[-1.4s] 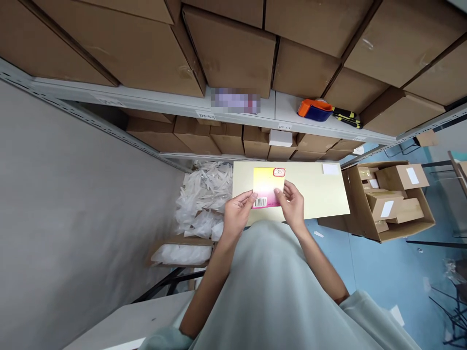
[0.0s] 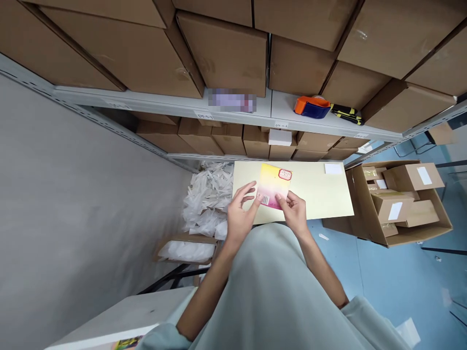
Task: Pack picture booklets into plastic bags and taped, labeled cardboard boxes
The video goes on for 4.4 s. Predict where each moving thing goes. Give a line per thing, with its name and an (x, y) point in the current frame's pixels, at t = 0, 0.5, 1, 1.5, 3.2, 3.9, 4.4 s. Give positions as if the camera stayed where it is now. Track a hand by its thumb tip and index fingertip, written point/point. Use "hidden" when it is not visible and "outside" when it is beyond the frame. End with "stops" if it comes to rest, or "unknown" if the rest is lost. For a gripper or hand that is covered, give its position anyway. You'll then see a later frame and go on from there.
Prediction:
yellow and pink picture booklet: (274, 186) (268, 184) (275, 193) (272, 201) (253, 173) stops
translucent white plastic bag: hidden hidden hidden hidden (220, 227) (210, 233) (211, 203)
translucent white plastic bag: hidden hidden hidden hidden (219, 230) (212, 235) (207, 200)
left hand: (265, 196)/(261, 186) (264, 195)/(262, 191) (262, 194)/(259, 185) (256, 199)/(258, 201) (231, 232)/(226, 232) (211, 239)/(214, 241) (203, 214)/(206, 215)
right hand: (276, 194)/(270, 194) (282, 194)/(281, 185) (284, 197)/(278, 198) (287, 200)/(283, 202) (222, 233)/(221, 233) (214, 237)/(218, 234) (214, 211)/(205, 207)

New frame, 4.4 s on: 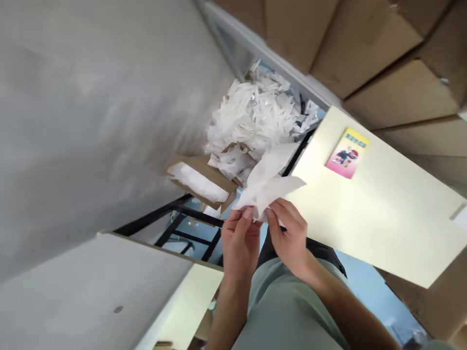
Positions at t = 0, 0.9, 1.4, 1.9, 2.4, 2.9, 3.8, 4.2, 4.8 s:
translucent white plastic bag: (271, 189) (371, 204) (416, 238) (436, 249) (418, 229) (389, 223) (401, 218) stops
translucent white plastic bag: (264, 175) (355, 188) (345, 186) (347, 183) (347, 183) (347, 183) (347, 183) (347, 183) (357, 180)
left hand: (250, 208)/(253, 209) (348, 211)/(337, 201) (334, 204)/(323, 196) (431, 266)/(429, 232) (396, 218)/(382, 209) (378, 209)/(364, 210) (414, 224)/(405, 205) (404, 221)/(390, 195) (331, 188)/(331, 187)
right hand: (271, 213)/(260, 199) (361, 219)/(358, 207) (444, 261)/(431, 254) (437, 263)/(426, 259) (449, 272)/(437, 270) (417, 238)/(415, 236) (407, 218)/(407, 205) (418, 226)/(423, 214) (340, 199)/(345, 179)

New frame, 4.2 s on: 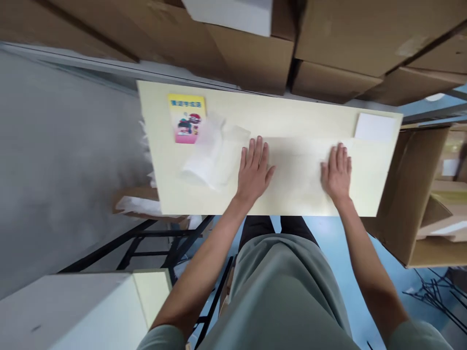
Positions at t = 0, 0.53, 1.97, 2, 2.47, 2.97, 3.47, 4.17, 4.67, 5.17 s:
yellow and pink picture booklet: (187, 118) (187, 118) (166, 130) (168, 130) (317, 166) (321, 165) (326, 164) (302, 165) (301, 165) (279, 162)
translucent white plastic bag: (296, 170) (296, 170) (296, 170) (296, 170) (296, 170) (296, 170) (294, 159) (285, 159) (284, 159) (276, 157)
translucent white plastic bag: (214, 154) (196, 146) hidden hidden hidden hidden hidden hidden hidden hidden
left hand: (278, 166)/(267, 144) (162, 169)/(169, 166) (169, 138)/(172, 146) (173, 140)/(177, 145) (311, 173)/(307, 173) (313, 174)/(311, 173) (318, 178)/(326, 174) (290, 164)/(288, 163) (288, 168)/(289, 165) (261, 161)/(262, 157)
right hand: (322, 162)/(330, 147) (168, 176)/(168, 153) (184, 138)/(190, 129) (185, 139)/(192, 130) (325, 173)/(324, 171) (339, 174)/(338, 170) (340, 179)/(336, 179) (311, 173)/(312, 168) (311, 170)/(313, 166) (287, 169)/(285, 167)

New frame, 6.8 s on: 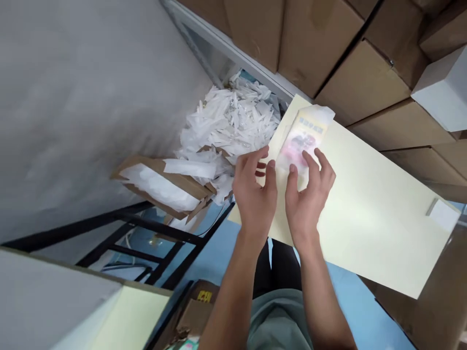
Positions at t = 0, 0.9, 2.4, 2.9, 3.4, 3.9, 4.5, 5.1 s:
left hand: (271, 163)/(271, 151) outside unknown
right hand: (295, 170)/(297, 151) outside unknown

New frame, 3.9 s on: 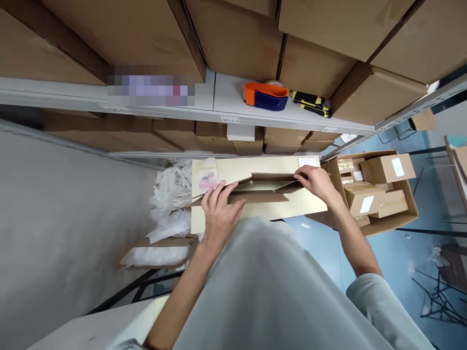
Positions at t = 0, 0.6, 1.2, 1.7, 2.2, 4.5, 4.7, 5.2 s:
brown cardboard box with white label: (259, 190) (288, 184) (279, 178) (278, 176) (278, 185) (261, 181) (262, 182) (262, 186)
left hand: (242, 200)/(246, 202) (290, 208)/(295, 208) (276, 208)/(281, 211) (241, 189)/(239, 185) (258, 180)/(255, 178) (240, 174)/(247, 179) (232, 174)/(234, 173) (251, 142)/(249, 128)
right hand: (296, 174)/(294, 176) (277, 159)/(277, 163) (279, 154)/(279, 156) (321, 179)/(322, 173) (297, 181)/(295, 185) (298, 172)/(302, 166) (298, 172)/(302, 166) (286, 132)/(285, 116)

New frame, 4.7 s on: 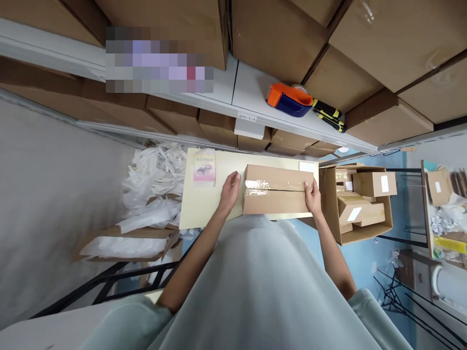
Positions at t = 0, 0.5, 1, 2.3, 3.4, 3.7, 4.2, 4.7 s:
orange and blue tape dispenser: (290, 99) (290, 99) (285, 100) (286, 199) (301, 203) (310, 210) (302, 192) (297, 191)
left hand: (240, 174)/(240, 172) (273, 149)/(272, 134) (281, 135)/(281, 122) (293, 205)/(291, 179) (313, 209)/(304, 211) (250, 197)/(247, 201) (248, 189)/(243, 191) (246, 186)/(242, 189)
right hand: (307, 181)/(309, 175) (306, 143)/(308, 127) (292, 118)/(291, 105) (278, 218)/(273, 203) (296, 215)/(298, 211) (316, 226)/(315, 219) (309, 205)/(311, 202) (304, 203)/(309, 201)

